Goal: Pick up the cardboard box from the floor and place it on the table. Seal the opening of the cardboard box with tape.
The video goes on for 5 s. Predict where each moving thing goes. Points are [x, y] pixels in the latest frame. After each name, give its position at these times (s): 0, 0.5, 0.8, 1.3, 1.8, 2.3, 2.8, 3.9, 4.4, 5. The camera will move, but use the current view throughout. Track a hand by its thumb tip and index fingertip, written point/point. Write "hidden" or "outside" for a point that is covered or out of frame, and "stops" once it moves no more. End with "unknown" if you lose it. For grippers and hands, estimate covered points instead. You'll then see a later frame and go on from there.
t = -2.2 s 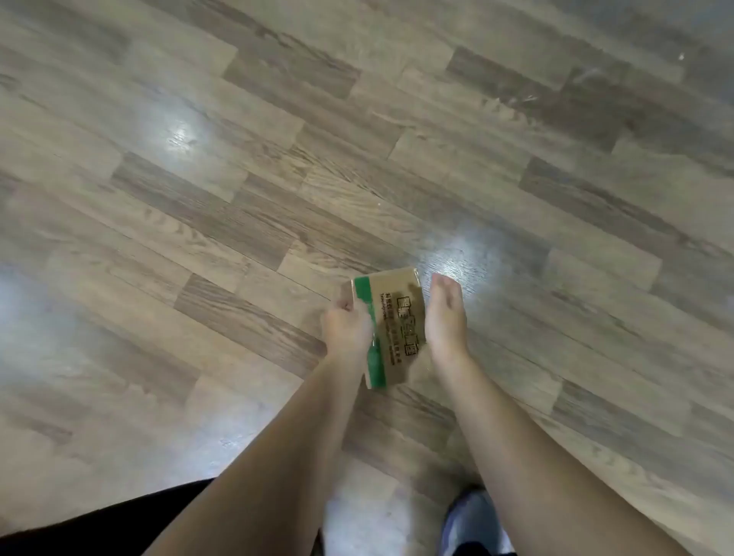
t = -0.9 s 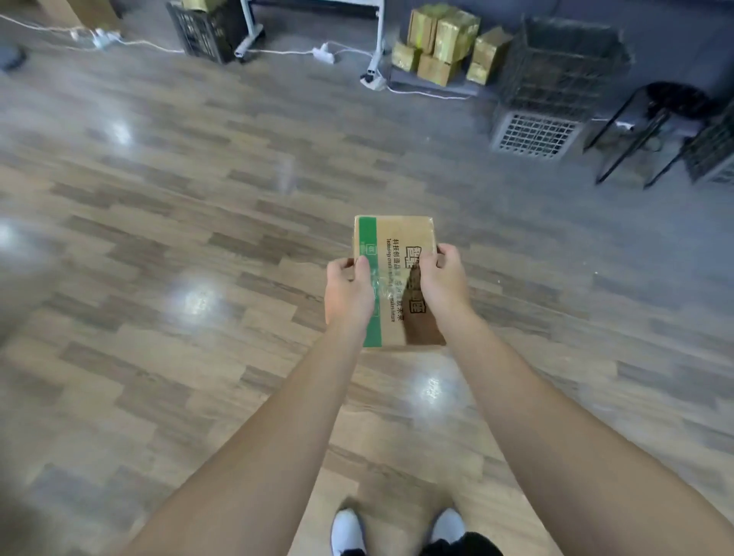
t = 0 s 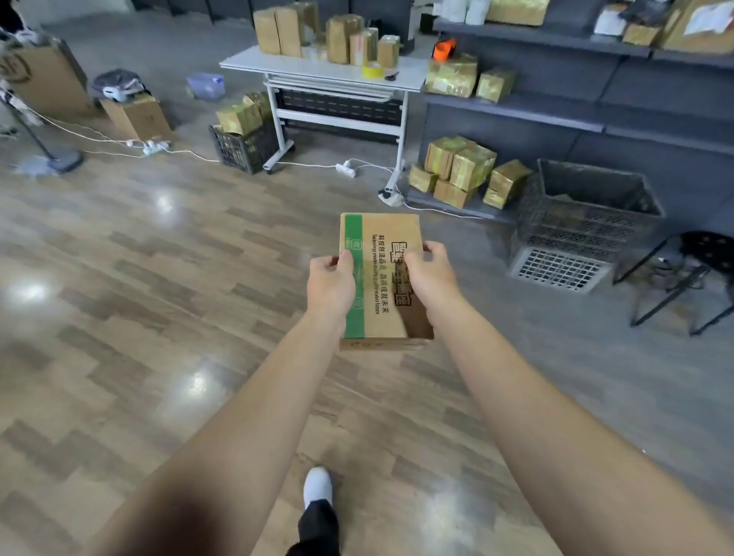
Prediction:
small cardboard box with green stripe: [384, 279] [330, 139] [323, 94] [321, 52] [297, 24] [304, 23] [317, 40] [319, 52] [316, 49] [316, 57]
left hand: [344, 251]/[343, 263] [301, 120]/[303, 135] [299, 80]/[299, 90] [302, 40]/[303, 52] [282, 14]/[281, 27] [292, 14]/[292, 22] [306, 33]/[307, 40] [324, 43]/[321, 60] [317, 46]/[319, 49] [314, 52]/[312, 60]
right hand: [413, 247]/[417, 241] [348, 112]/[356, 115] [340, 75]/[346, 77] [333, 35]/[338, 39] [307, 10]/[310, 14] [313, 13]/[316, 17] [324, 34]/[327, 37] [324, 45]/[328, 49] [323, 40]/[326, 46] [324, 54]/[329, 56]

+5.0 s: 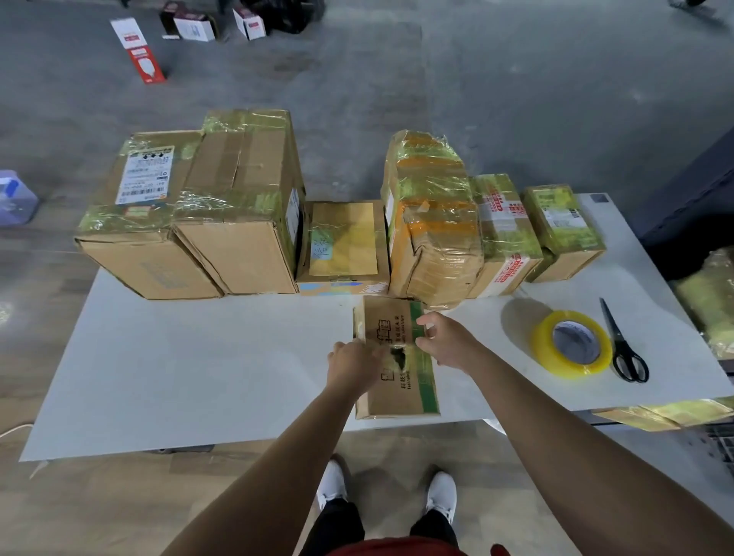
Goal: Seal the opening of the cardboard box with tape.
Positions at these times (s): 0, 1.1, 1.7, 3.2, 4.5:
yellow tape roll: [572, 343] [567, 343] [555, 343] [442, 332] [433, 352]
left hand: [382, 345]/[373, 353] [566, 345]/[549, 338] [552, 343]/[529, 332] [376, 315]/[380, 315] [339, 356]/[343, 368]
right hand: [416, 340]/[418, 319] [599, 333]/[585, 326] [592, 338]/[592, 330] [437, 303]/[451, 321] [392, 326]/[424, 336]

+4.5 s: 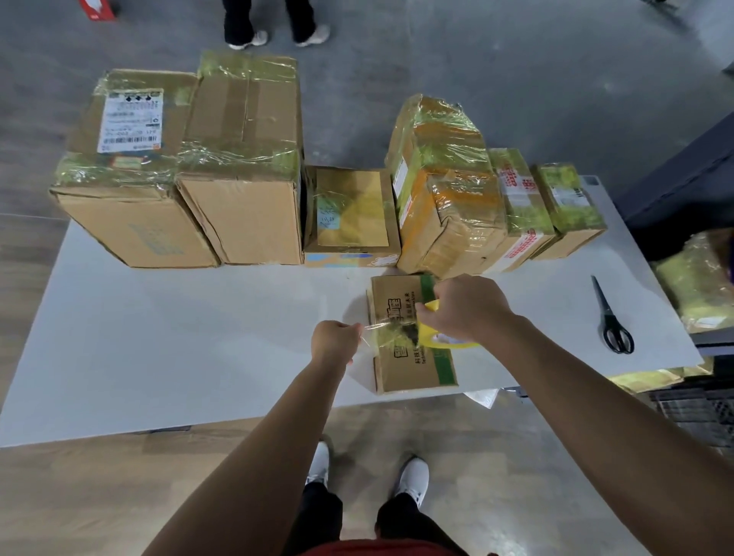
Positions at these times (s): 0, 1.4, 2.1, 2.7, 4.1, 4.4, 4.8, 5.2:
small cardboard box with green stripe: [411, 334] [411, 333] [420, 331] [422, 331] [382, 322] [382, 318] [405, 319] [392, 314]
yellow tape roll: [447, 326] [445, 324] [478, 325] [485, 335] [453, 310] [459, 309] [452, 330] [441, 326]
left hand: [353, 330]/[359, 342] [376, 314]/[376, 329] [389, 312]/[380, 295] [436, 352]/[408, 307] [411, 326]/[389, 296] [388, 332]/[379, 291] [396, 340]/[399, 305] [402, 343]/[398, 293]
right hand: [415, 299]/[447, 309] [410, 297]/[446, 308] [444, 299]/[478, 316] [442, 307]/[487, 321] [426, 285]/[453, 301] [431, 290]/[472, 298] [420, 308]/[451, 319] [419, 299]/[451, 317]

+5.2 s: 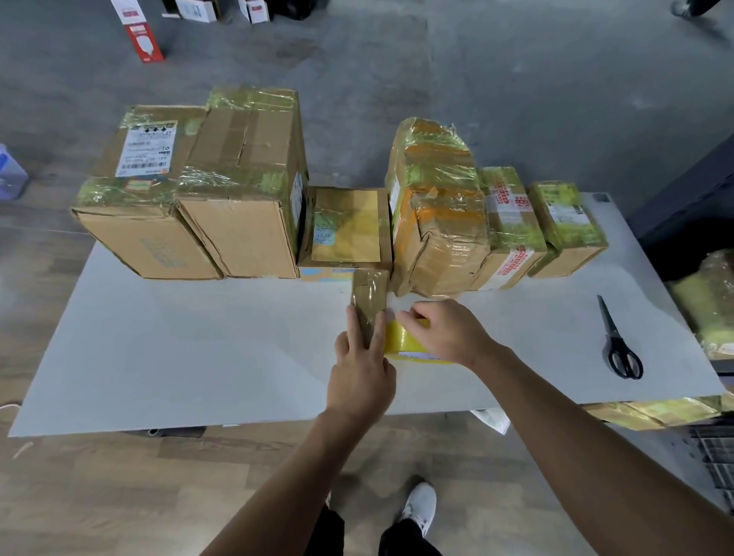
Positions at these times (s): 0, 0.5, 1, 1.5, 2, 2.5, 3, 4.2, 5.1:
small cardboard box with green stripe: [368, 327] [356, 332] [348, 330] [339, 332] [337, 331] [337, 329] [337, 321] [353, 318] [343, 328]
yellow tape roll: [419, 340] [402, 341] [398, 334] [377, 320] [408, 330] [414, 345] [403, 315] [405, 333] [391, 335]
left hand: [381, 356]/[378, 307] [357, 350]/[350, 307] [328, 354]/[321, 317] [317, 346]/[308, 309] [352, 363]/[329, 312] [380, 372]/[348, 317] [361, 346]/[350, 299] [369, 352]/[349, 301] [340, 339]/[328, 298]
right hand: [398, 313]/[428, 332] [376, 306]/[403, 330] [371, 304]/[409, 320] [358, 299]/[392, 316] [381, 311]/[419, 325] [389, 321]/[419, 337] [380, 295]/[416, 307] [376, 308]/[404, 325] [367, 298]/[397, 317]

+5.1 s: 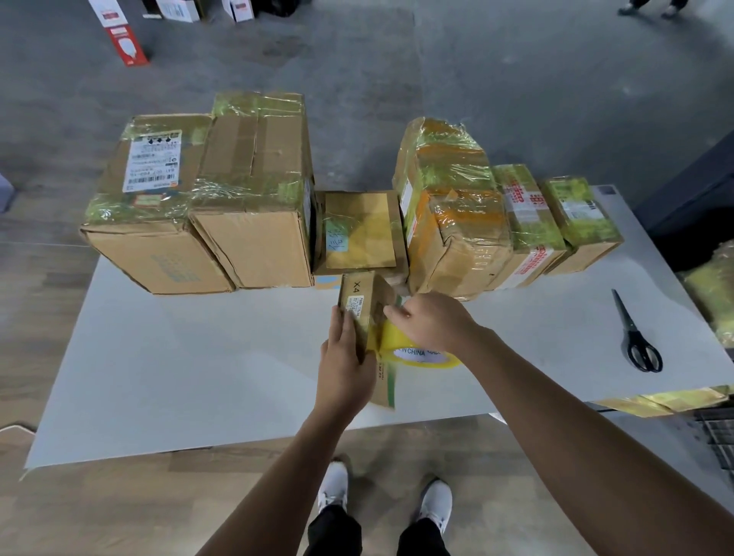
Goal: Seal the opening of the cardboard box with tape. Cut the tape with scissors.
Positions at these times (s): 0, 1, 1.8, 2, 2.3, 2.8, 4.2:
small cardboard box with green stripe: [367, 337] [365, 340] [366, 342] [366, 343] [365, 343] [364, 345] [348, 339]
yellow tape roll: [419, 343] [397, 329] [418, 336] [424, 345] [438, 345] [436, 349] [431, 354]
black-handled scissors: [637, 336] hidden hidden hidden hidden hidden [696, 319]
left hand: [366, 349]/[350, 307] [366, 361]/[338, 314] [384, 372]/[358, 325] [385, 372]/[361, 322] [385, 373]/[373, 325] [409, 377]/[399, 325] [628, 338]/[620, 315]
right hand: [390, 306]/[424, 325] [370, 305]/[385, 315] [386, 321]/[422, 334] [390, 315]/[427, 331] [405, 323]/[438, 337] [417, 318]/[442, 342] [644, 314]/[633, 330]

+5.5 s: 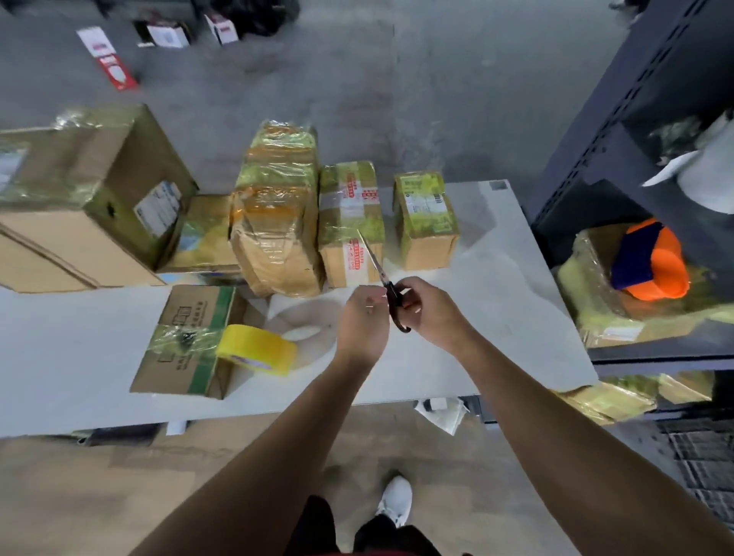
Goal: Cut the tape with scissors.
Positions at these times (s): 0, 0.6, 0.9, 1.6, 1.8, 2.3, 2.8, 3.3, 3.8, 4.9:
yellow tape roll: [257, 349] [267, 349] [272, 352] [266, 361] [261, 359] [254, 356] [204, 393] [200, 400] stops
black-handled scissors: [390, 290] [257, 300] [237, 316] [222, 331] [219, 327] [208, 321] [202, 327] [209, 331] stops
left hand: [377, 305]/[389, 295] [210, 347]/[220, 322] [219, 375]/[222, 337] [191, 381]/[208, 345] [189, 377]/[201, 344] [204, 343]/[213, 350] [163, 371]/[164, 370] [156, 372]/[166, 369] stops
right hand: [395, 313]/[394, 296] [241, 327]/[263, 310] [226, 341]/[235, 322] [212, 351]/[222, 337] [208, 351]/[228, 334] [208, 337]/[215, 333] [203, 339]/[203, 331] [211, 334]/[219, 333] [201, 341]/[210, 343] [210, 341]/[213, 342]

